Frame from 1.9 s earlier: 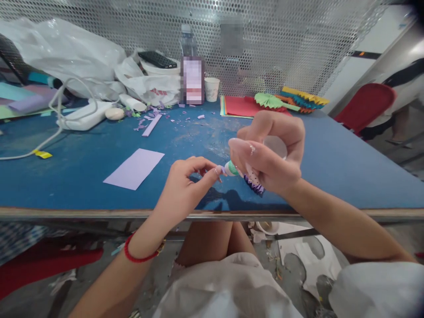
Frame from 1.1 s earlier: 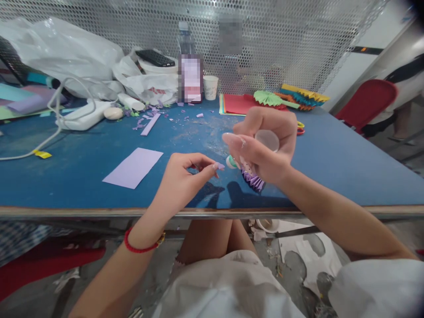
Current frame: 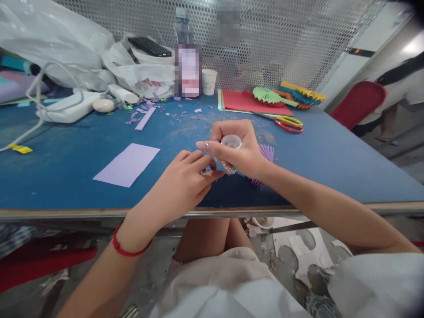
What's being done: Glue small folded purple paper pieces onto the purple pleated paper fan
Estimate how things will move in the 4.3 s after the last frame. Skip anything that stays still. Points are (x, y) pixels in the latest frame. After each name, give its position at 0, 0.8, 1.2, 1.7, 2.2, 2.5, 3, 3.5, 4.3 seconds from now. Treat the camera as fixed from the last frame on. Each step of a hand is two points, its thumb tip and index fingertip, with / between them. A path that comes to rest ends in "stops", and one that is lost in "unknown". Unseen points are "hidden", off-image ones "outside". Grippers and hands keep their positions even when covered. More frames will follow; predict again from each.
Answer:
green and white glue stick: (231, 152) (229, 152) (232, 154) (245, 149) (281, 129) (296, 117) (293, 144) (299, 144) (281, 164)
small folded purple paper piece: (224, 173) (223, 174) (223, 174) (226, 172) (227, 170) (228, 165) (242, 152) (249, 156) (251, 179)
left hand: (210, 176)/(222, 175) (209, 175)/(221, 176) (209, 175)/(220, 175) (210, 171)/(219, 171) (225, 169)/(223, 173) (225, 162)/(225, 167) (235, 155)/(233, 153) (242, 160)/(241, 158) (244, 180)/(249, 180)
right hand: (191, 149)/(222, 154) (190, 151)/(222, 154) (190, 153)/(222, 154) (207, 145)/(235, 151) (262, 95)/(276, 121) (257, 96)/(276, 118) (252, 155)/(260, 148) (260, 152)/(266, 148) (264, 167)/(263, 172)

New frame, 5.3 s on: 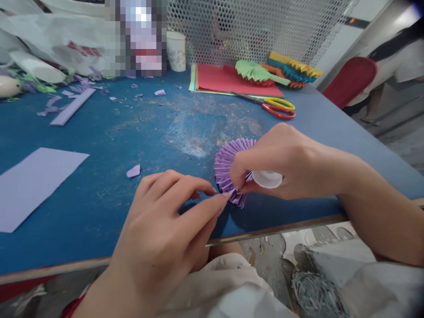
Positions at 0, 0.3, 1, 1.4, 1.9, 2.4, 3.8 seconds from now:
green and white glue stick: (268, 178) (265, 172) (263, 168) (273, 165) (266, 174) (261, 180) (288, 196)
left hand: (211, 203)/(227, 201) (212, 202)/(224, 199) (232, 200)/(227, 198) (227, 199)/(225, 199) (223, 195)/(225, 201) (217, 194)/(221, 202) (211, 209)/(221, 201)
right hand: (236, 183)/(243, 187) (247, 173)/(245, 185) (237, 178)/(236, 178) (244, 180)/(241, 180) (242, 175)/(237, 183) (239, 175)/(239, 186) (253, 195)/(251, 203)

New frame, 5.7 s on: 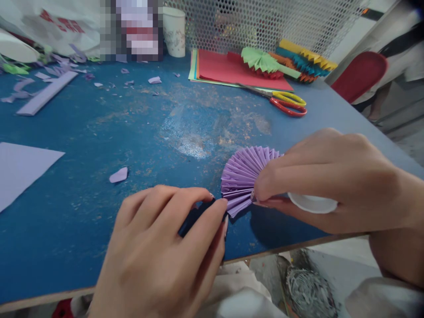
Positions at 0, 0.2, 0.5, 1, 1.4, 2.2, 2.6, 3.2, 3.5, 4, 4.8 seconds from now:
green and white glue stick: hidden hidden (302, 213) (326, 218) (313, 157) (332, 161) (325, 218) (325, 238) (328, 239) (328, 225) (324, 239)
purple pleated paper fan: (246, 178) (247, 180) (247, 181) (239, 192) (241, 197) (243, 211) (236, 206) (234, 203) (234, 204) (228, 204) (230, 207)
left hand: (217, 221)/(225, 209) (218, 220)/(226, 210) (218, 222)/(225, 209) (213, 222)/(234, 220) (212, 235)/(233, 238) (193, 256)/(223, 252) (195, 270)/(220, 245) (188, 287)/(200, 260) (188, 274)/(202, 256) (182, 264)/(208, 250) (197, 296)/(210, 249)

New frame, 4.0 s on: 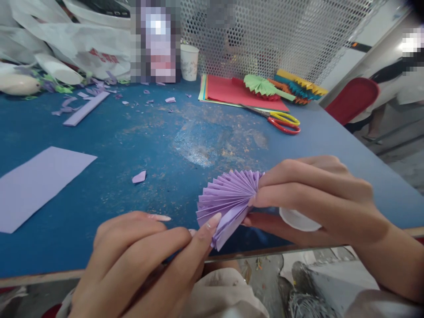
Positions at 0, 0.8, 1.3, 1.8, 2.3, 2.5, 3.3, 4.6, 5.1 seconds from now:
green and white glue stick: (299, 217) (296, 227) (301, 229) (314, 234) (300, 213) (295, 206) (278, 181) hidden (278, 186)
purple pleated paper fan: (228, 202) (229, 204) (235, 215) (238, 223) (243, 226) (244, 228) (243, 227) (240, 214) (238, 213)
left hand: (189, 250)/(211, 238) (201, 271)/(213, 237) (196, 262)/(208, 250) (199, 278)/(224, 244) (195, 264)/(211, 242) (200, 253)/(213, 243) (198, 238)/(219, 236) (225, 263)/(237, 254) (215, 250)/(239, 255)
right hand: (245, 212)/(256, 204) (245, 228)/(251, 223) (259, 247)/(266, 249) (266, 245)/(277, 260) (277, 253)/(278, 261) (285, 255)/(279, 259) (296, 262)/(284, 258) unknown

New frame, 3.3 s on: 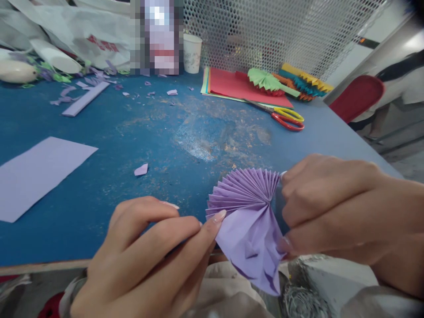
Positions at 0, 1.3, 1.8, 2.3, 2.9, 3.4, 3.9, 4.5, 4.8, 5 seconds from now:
green and white glue stick: (285, 175) hidden (285, 180) (292, 192) (305, 197) (292, 179) stops
purple pleated paper fan: (248, 221) (245, 207) (242, 207) (243, 209) (245, 208) (243, 208) (242, 206) (242, 208) (245, 207) (245, 203)
left hand: (202, 231)/(223, 230) (231, 255)/(242, 247) (220, 242)/(244, 248) (217, 229)/(238, 235) (217, 234)/(232, 234) (222, 249)/(236, 239) (219, 242)/(237, 240) (221, 235)/(232, 235) (218, 241)/(240, 240) (217, 250)/(249, 247)

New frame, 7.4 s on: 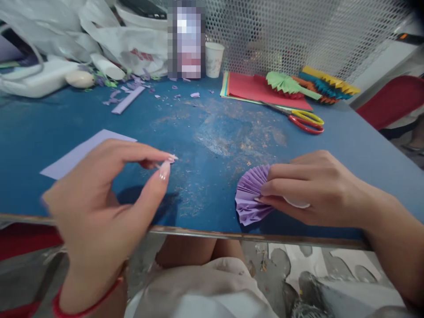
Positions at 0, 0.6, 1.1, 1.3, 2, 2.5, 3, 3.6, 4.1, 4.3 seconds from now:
green and white glue stick: (297, 201) (292, 195) (295, 185) (303, 186) (262, 106) (249, 100) (265, 103) (240, 110) (236, 156) (233, 160)
purple pleated paper fan: (255, 194) (254, 187) (254, 193) (260, 206) (276, 202) stops
small folded purple paper piece: hidden (173, 161) (219, 179) (217, 179) (214, 179) (222, 177) stops
right hand: (266, 192)/(273, 198) (263, 185)/(270, 187) (256, 177)/(265, 183) (247, 180)/(256, 183) (255, 103)/(281, 32) unknown

